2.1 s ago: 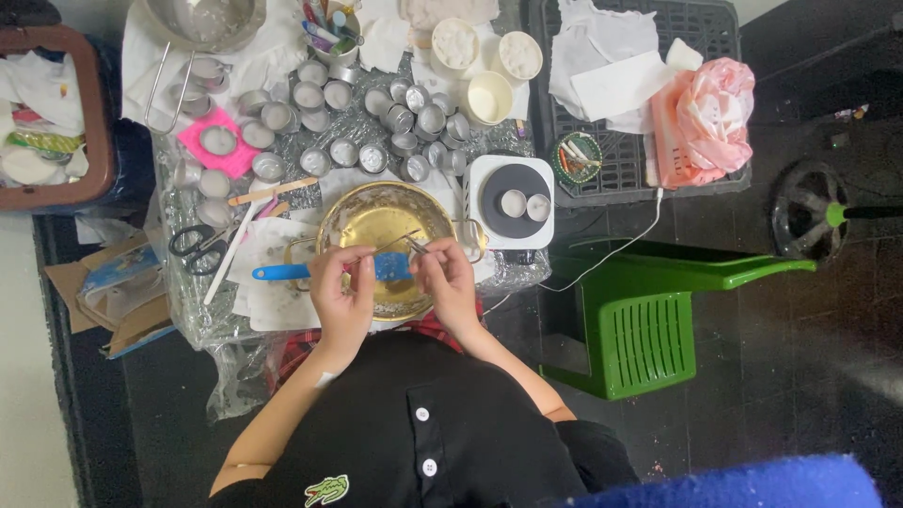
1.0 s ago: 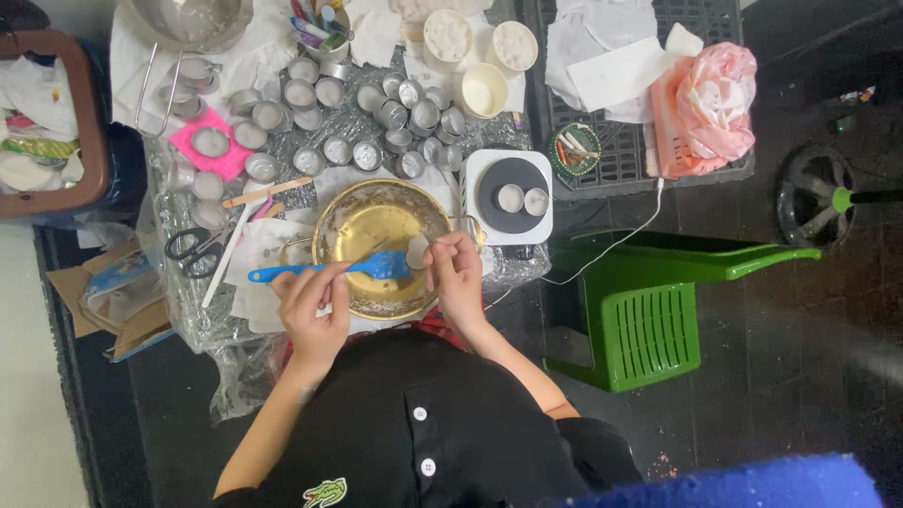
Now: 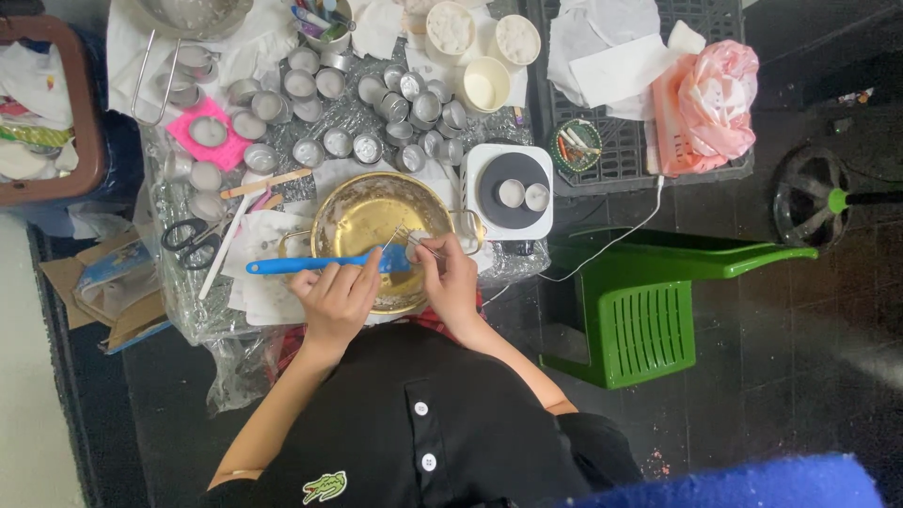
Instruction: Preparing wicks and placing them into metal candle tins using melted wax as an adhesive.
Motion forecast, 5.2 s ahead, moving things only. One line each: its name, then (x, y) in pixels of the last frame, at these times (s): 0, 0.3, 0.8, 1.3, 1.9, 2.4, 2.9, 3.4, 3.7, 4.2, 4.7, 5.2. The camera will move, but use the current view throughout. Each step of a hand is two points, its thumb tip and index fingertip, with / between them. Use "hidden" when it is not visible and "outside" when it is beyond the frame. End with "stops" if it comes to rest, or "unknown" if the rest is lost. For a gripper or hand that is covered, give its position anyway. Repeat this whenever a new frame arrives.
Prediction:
left hand: (371, 265)/(376, 250) (366, 261)/(371, 245) (376, 265)/(383, 257) (379, 265)/(381, 251) (386, 266)/(382, 250) (378, 249)/(376, 245) (362, 248)/(366, 250) (360, 248)/(374, 253) (365, 248)/(378, 260) (372, 257)/(377, 250) (374, 262)/(376, 254) (375, 266)/(377, 257)

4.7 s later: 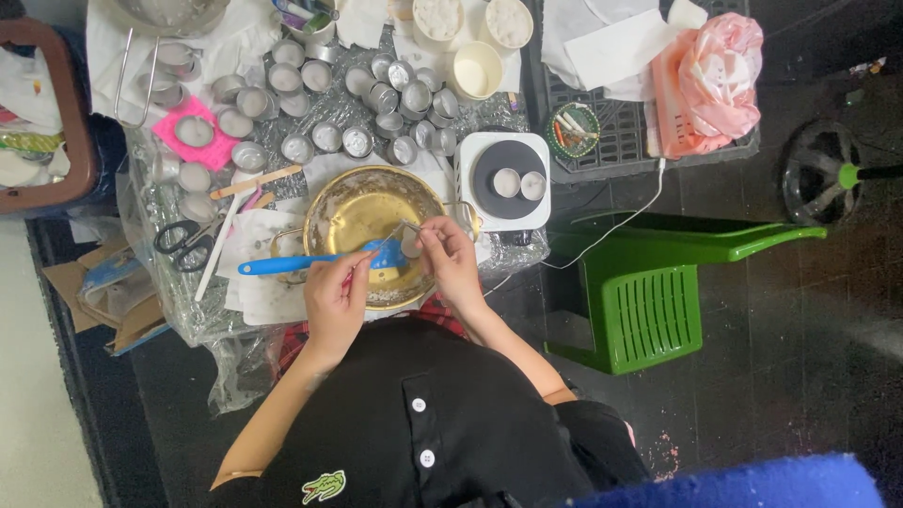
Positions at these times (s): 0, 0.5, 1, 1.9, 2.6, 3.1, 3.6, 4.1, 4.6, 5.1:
metal tweezers: (422, 233) (423, 237) (423, 240) (422, 240) (427, 240) (413, 239) (413, 243) (426, 249) (515, 219) (542, 211)
thin metal pick: (384, 243) (384, 247) (373, 242) (385, 243) (381, 242) (381, 238) (367, 228) (351, 231) stops
left hand: (367, 263)/(369, 255) (369, 267)/(370, 258) (363, 262)/(365, 246) (365, 262)/(369, 252) (366, 263)/(368, 251) (363, 262)/(364, 247) (351, 246)/(351, 241) (334, 249)/(337, 240) (334, 247)/(341, 235) (334, 242)/(343, 231)
right hand: (425, 232)/(420, 232) (418, 240)/(425, 232) (416, 242)/(424, 237) (422, 243)/(423, 239) (433, 235)/(423, 243) (423, 242)/(424, 251) (418, 246)/(417, 244) (426, 257)/(426, 248) (515, 225)/(521, 218) (543, 216)/(546, 206)

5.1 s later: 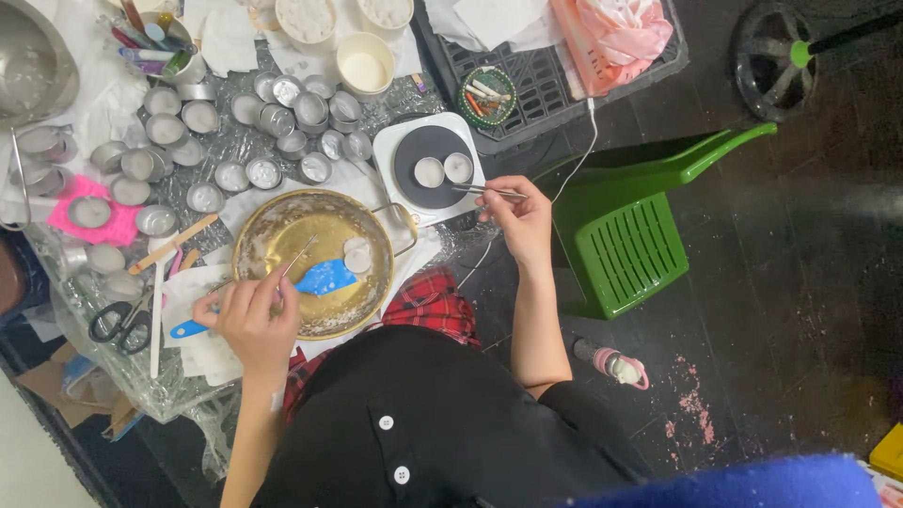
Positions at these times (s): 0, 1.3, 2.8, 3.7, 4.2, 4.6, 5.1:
metal tweezers: (487, 190) (406, 283) (494, 183) (488, 180) (463, 176) stops
thin metal pick: (296, 258) (282, 254) (289, 253) (397, 187) (420, 174) stops
blue silicone spatula: (264, 301) (256, 260) (254, 240) stops
left hand: (283, 280)/(287, 268) (264, 277)/(271, 267) (276, 284)/(274, 268) (378, 193)/(384, 193) (400, 186)/(401, 180) stops
right hand: (489, 195)/(489, 184) (400, 290)/(401, 281) (493, 188)/(499, 180) (491, 183)/(493, 175) (457, 180)/(462, 171) (451, 180)/(457, 173) (451, 177)/(457, 170)

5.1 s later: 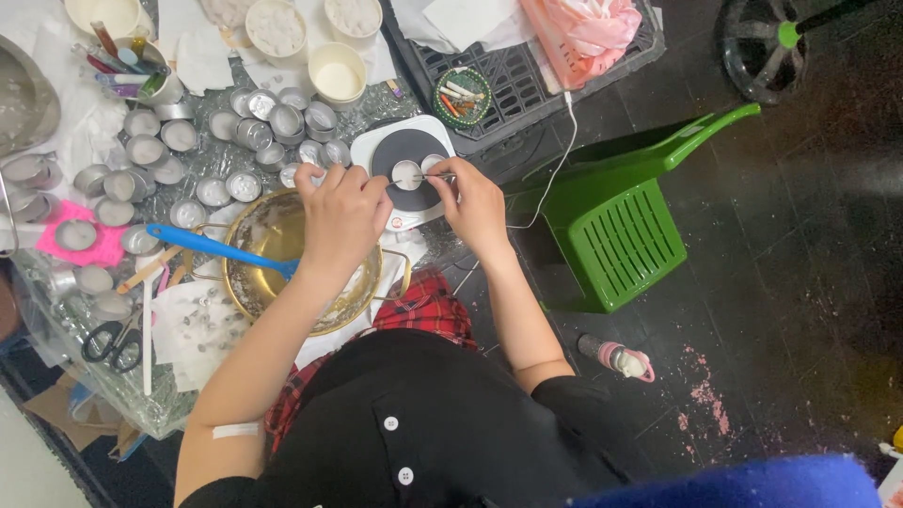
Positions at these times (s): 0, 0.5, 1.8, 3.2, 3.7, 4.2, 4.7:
metal tweezers: (439, 175) (437, 175) (431, 170) (433, 181) (427, 171) (442, 172) (464, 175)
right hand: (431, 180)/(436, 172) (429, 176)/(435, 168) (425, 173)/(428, 164) (426, 187)/(430, 180) (419, 176)/(424, 169) (440, 176)/(445, 170) (462, 177)/(466, 170)

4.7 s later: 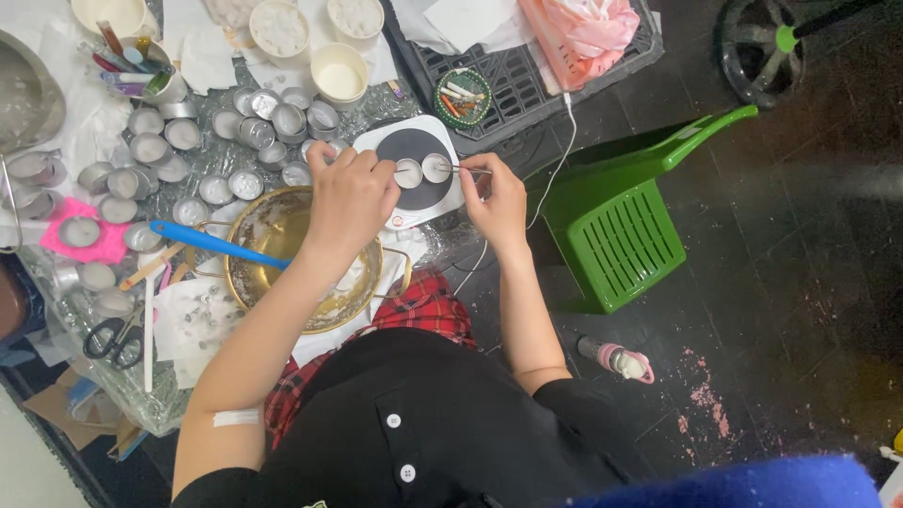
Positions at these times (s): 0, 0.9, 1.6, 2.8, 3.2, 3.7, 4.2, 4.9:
thin metal pick: (402, 171) (421, 171) (374, 196) (316, 238) (318, 241) stops
left hand: (391, 180)/(389, 178) (408, 186)/(409, 178) (356, 209)/(357, 205) (301, 260)/(304, 252) (299, 263)/(303, 257) (298, 266)/(302, 261) stops

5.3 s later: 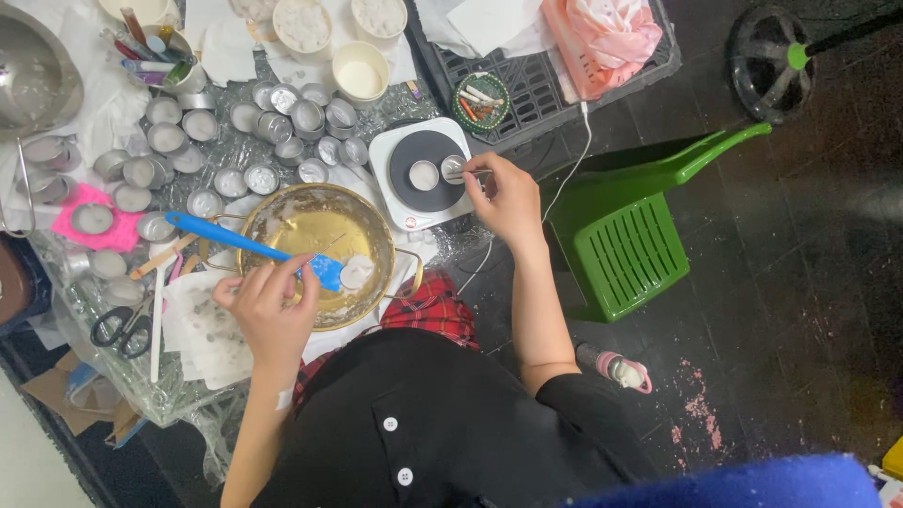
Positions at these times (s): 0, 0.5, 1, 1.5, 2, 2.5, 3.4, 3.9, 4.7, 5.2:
metal tweezers: (470, 172) (462, 171) (450, 170) (444, 169) (447, 181) (465, 170) (483, 169) (499, 167) (495, 181) (483, 186)
right hand: (465, 176)/(470, 168) (456, 175)/(458, 167) (445, 177)/(447, 166) (437, 176)/(437, 165) (443, 188)/(444, 178) (458, 172)/(461, 164) (476, 171)/(480, 165) (497, 170)/(499, 162) (493, 183)/(496, 176) (479, 188)/(481, 181)

